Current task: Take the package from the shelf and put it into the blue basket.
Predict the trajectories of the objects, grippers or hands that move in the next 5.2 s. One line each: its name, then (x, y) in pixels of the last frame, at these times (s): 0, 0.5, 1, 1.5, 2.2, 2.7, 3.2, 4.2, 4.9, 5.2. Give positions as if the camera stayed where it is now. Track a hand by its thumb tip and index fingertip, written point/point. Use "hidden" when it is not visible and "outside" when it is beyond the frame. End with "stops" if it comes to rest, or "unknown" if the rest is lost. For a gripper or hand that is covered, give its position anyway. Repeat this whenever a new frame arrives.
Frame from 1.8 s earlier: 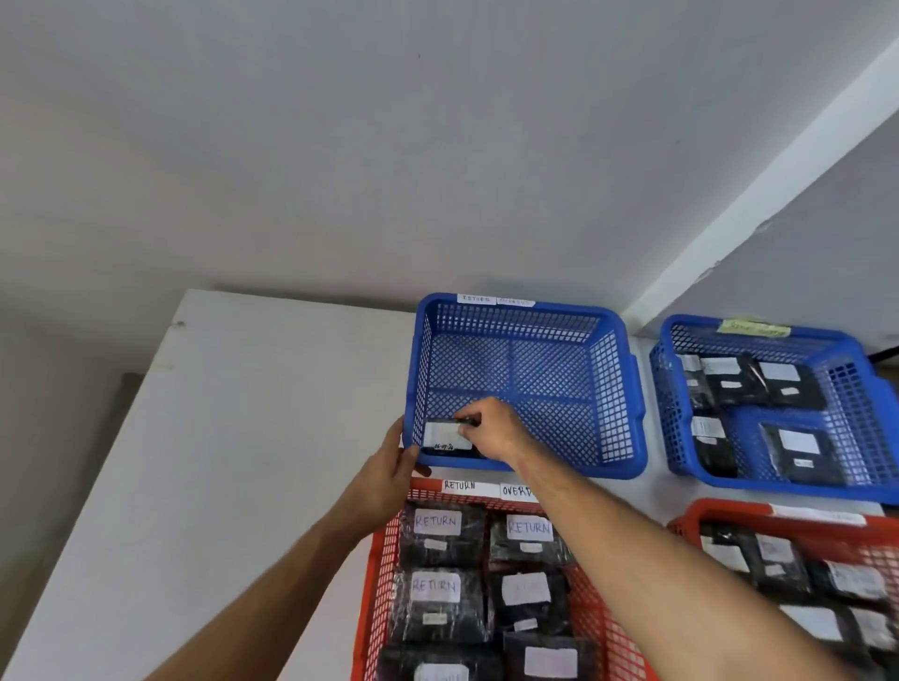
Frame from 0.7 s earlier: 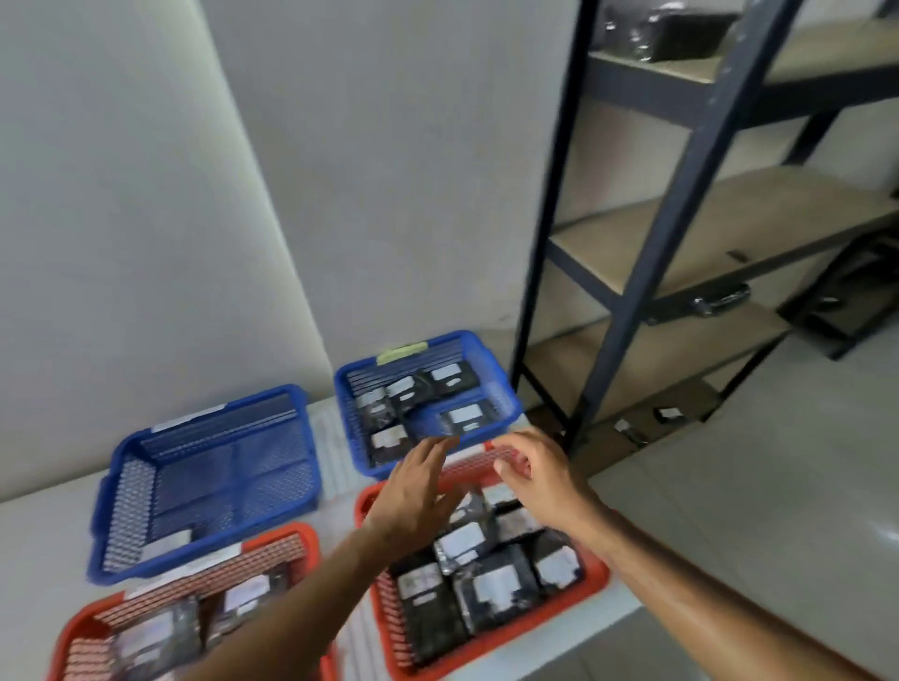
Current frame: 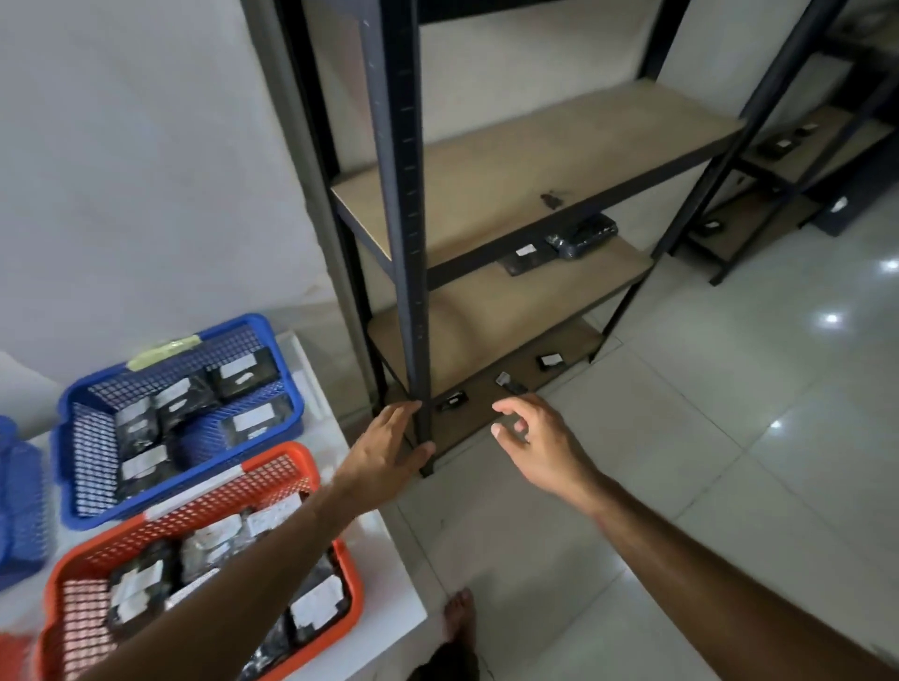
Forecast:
black package in crinkled clear wrap: (451, 402) (451, 402) (451, 402) (451, 402) (451, 402) (459, 402) (505, 397) (535, 343) (252, 486) (108, 531)
left hand: (435, 443)/(415, 404) (504, 396)/(473, 375) (527, 388)/(498, 366) (485, 386)/(459, 370) (467, 375)/(454, 368) (469, 376)/(457, 368) (488, 393)/(466, 369) (511, 393)/(474, 362) (138, 664)/(91, 614) outside
right hand: (498, 425)/(497, 406) (543, 372)/(535, 360) (573, 379)/(561, 370) (509, 398)/(503, 391) (457, 404)/(454, 384) (468, 405)/(462, 394) (515, 396)/(506, 387) (550, 334)/(535, 325) (276, 472)/(262, 460) (129, 518)/(107, 504)

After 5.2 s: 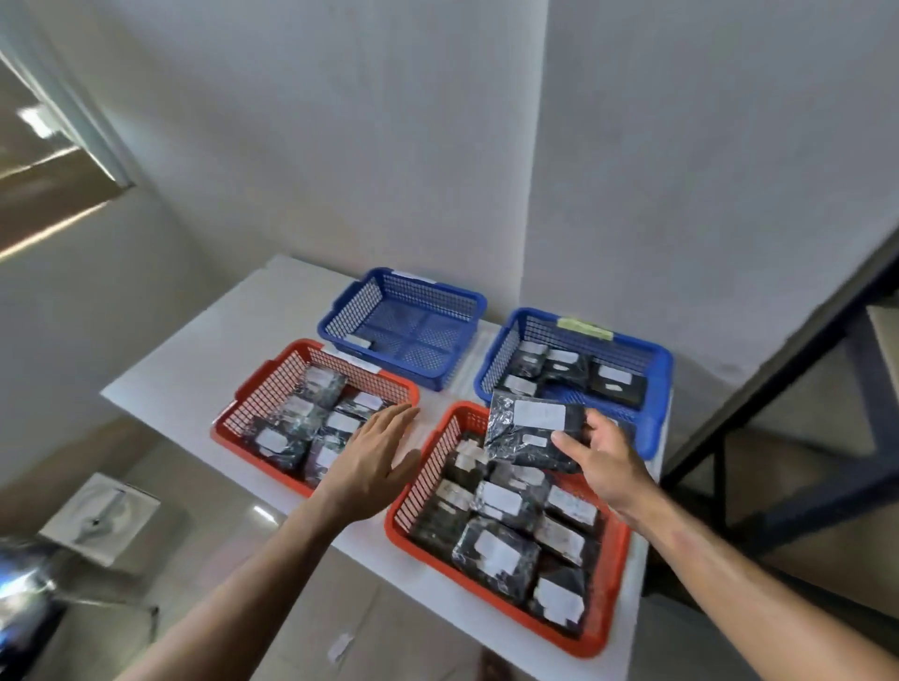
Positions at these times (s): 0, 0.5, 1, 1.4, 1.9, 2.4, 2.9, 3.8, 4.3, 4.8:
black package in crinkled clear wrap: (535, 431) (420, 337) (385, 317) (378, 331) stops
left hand: (420, 447)/(415, 406) (347, 358)/(348, 340) (337, 328)/(331, 305) (338, 330)/(338, 311) (344, 321)/(337, 294) (498, 388)/(508, 347) (785, 613)/(785, 534) outside outside outside
right hand: (553, 436)/(551, 418) (439, 339)/(445, 319) (400, 318)/(406, 316) (387, 332)/(396, 332) (393, 311)/(413, 305) (527, 370)/(547, 358) (835, 622)/(859, 602) outside outside outside

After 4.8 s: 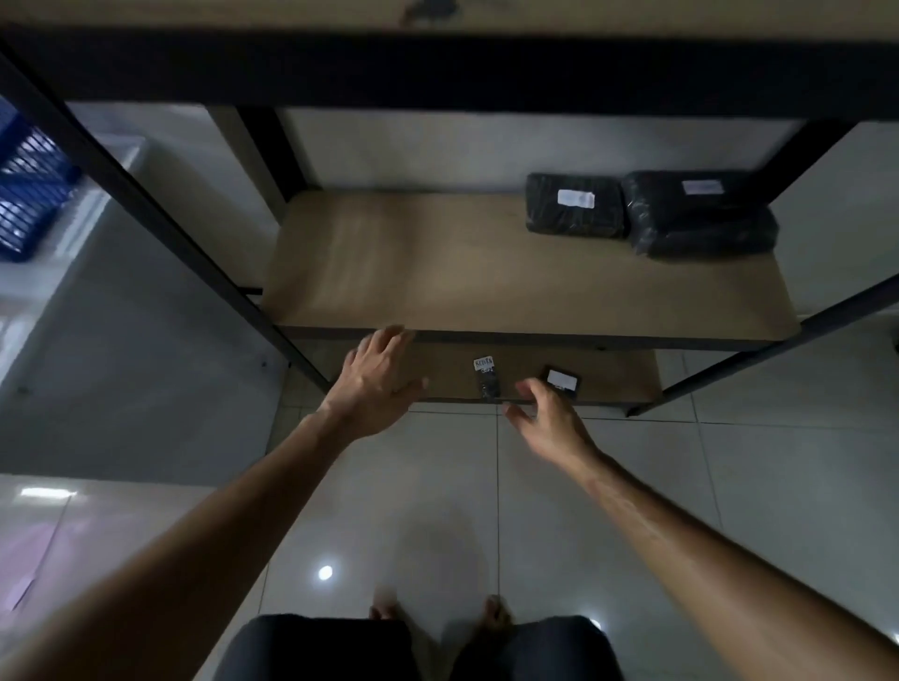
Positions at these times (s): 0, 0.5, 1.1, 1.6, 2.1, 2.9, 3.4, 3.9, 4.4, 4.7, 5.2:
black package with two white labels: hidden (449, 329) (449, 329) (441, 330) (447, 368) (206, 204) outside outside outside outside outside
left hand: (424, 378)/(409, 326) (425, 334)/(398, 305) (423, 328)/(394, 302) (423, 329)/(395, 303) (422, 334)/(399, 306) (252, 345)/(257, 272) outside outside outside outside outside
right hand: (504, 407)/(515, 390) (479, 366)/(483, 362) (458, 325)/(477, 317) (447, 330)/(454, 322) (462, 368)/(458, 363) (328, 266)/(331, 280) outside outside outside outside outside

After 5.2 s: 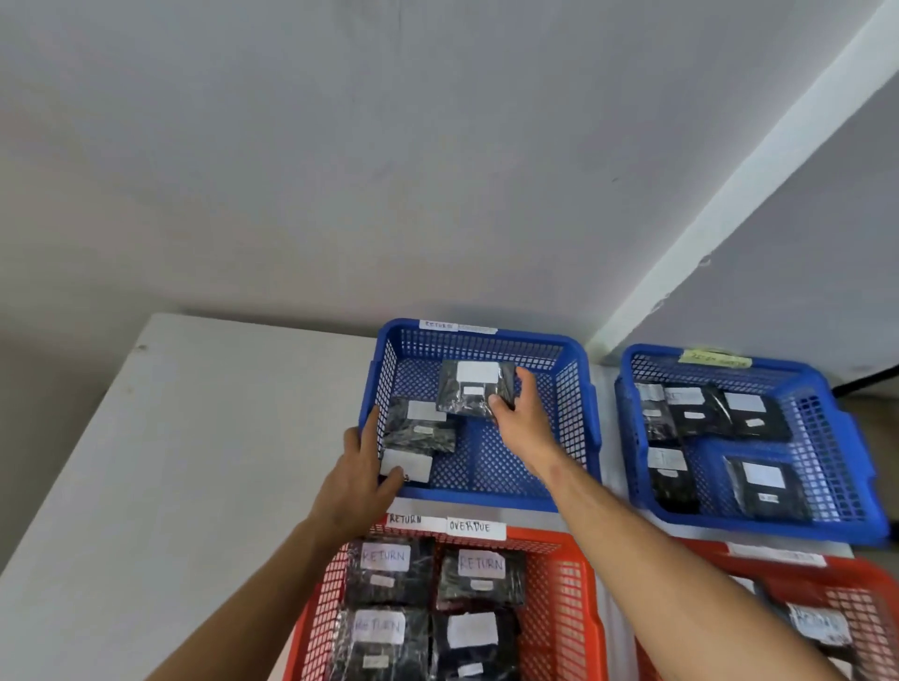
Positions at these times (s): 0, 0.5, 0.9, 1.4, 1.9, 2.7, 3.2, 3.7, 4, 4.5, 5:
black package with two white labels: (476, 388) (424, 375) stops
left hand: (401, 463)/(375, 406) (398, 462)/(374, 410) (400, 463)/(377, 413) (427, 470)/(401, 413) (778, 590)/(774, 503) outside outside outside outside outside outside
right hand: (493, 396)/(507, 369) (438, 382)/(461, 356) (440, 383)/(462, 377) (523, 435)/(539, 404) outside outside outside outside outside outside (846, 547)/(847, 538)

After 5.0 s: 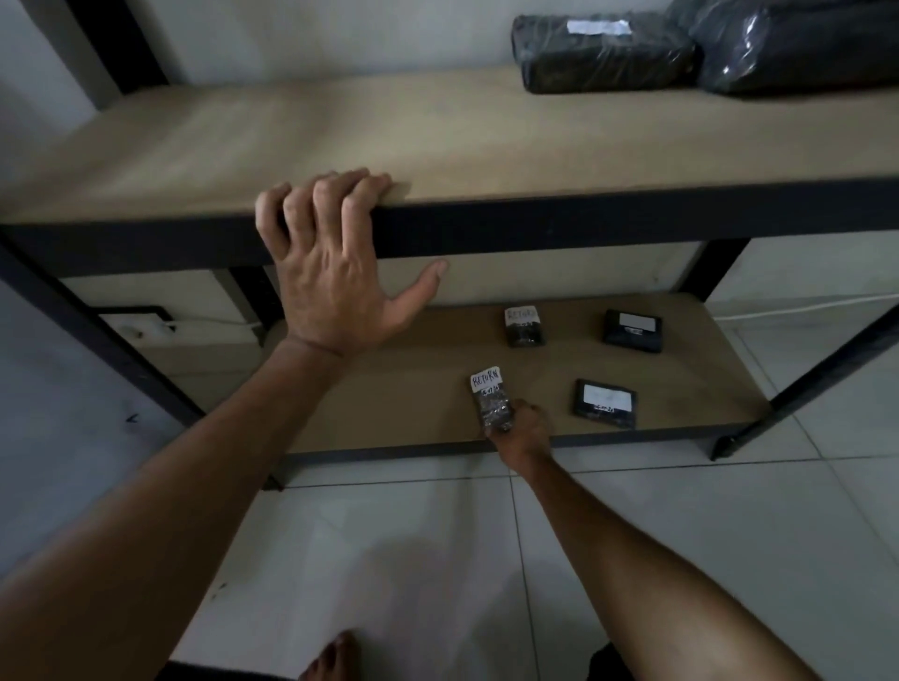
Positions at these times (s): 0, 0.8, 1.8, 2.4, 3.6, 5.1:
narrow package labeled RETURN: (492, 400) (352, 278) hidden hidden outside hidden
left hand: (434, 253)/(366, 190) outside/(79, 6) unknown
right hand: (487, 430)/(499, 417) (388, 394)/(411, 335) unknown

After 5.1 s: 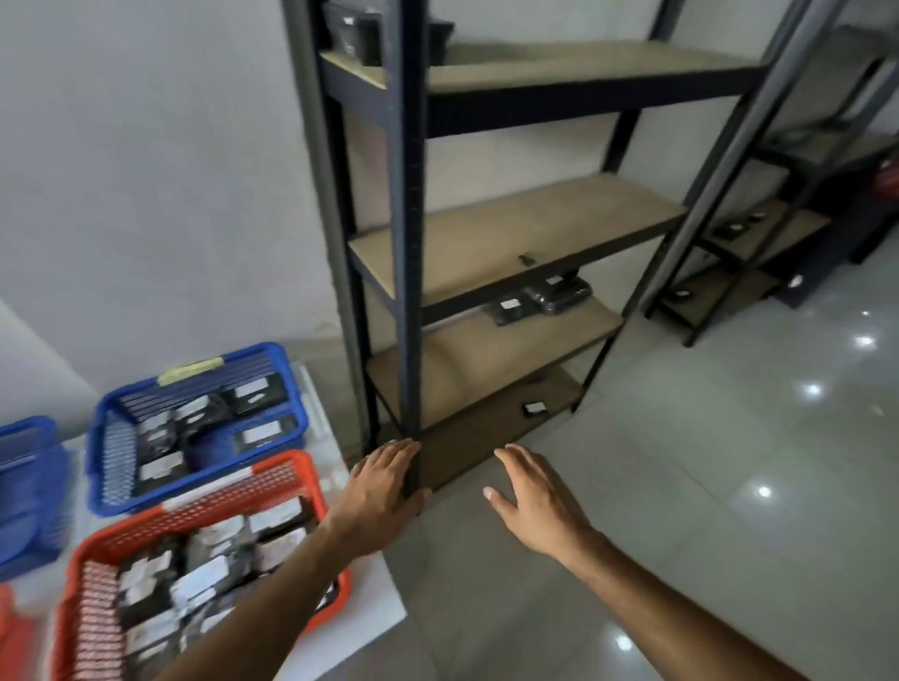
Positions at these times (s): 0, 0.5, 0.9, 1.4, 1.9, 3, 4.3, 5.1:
black package with large white label: (534, 409) (534, 409) (534, 409) (534, 409) (534, 409) (538, 409) (598, 354) (503, 363)
left hand: (429, 489)/(415, 444) (581, 401)/(557, 378) (604, 367)/(586, 346) (598, 373)/(575, 356) (542, 393)/(531, 367) (541, 383)/(523, 365) (561, 385)/(545, 353) (464, 504)/(409, 456)
right hand: (485, 485)/(497, 447) (629, 405)/(632, 382) (657, 365)/(655, 349) (642, 375)/(635, 359) (574, 409)/(573, 399) (543, 414)/(542, 406) (605, 355)/(596, 343) (517, 359)/(501, 341)

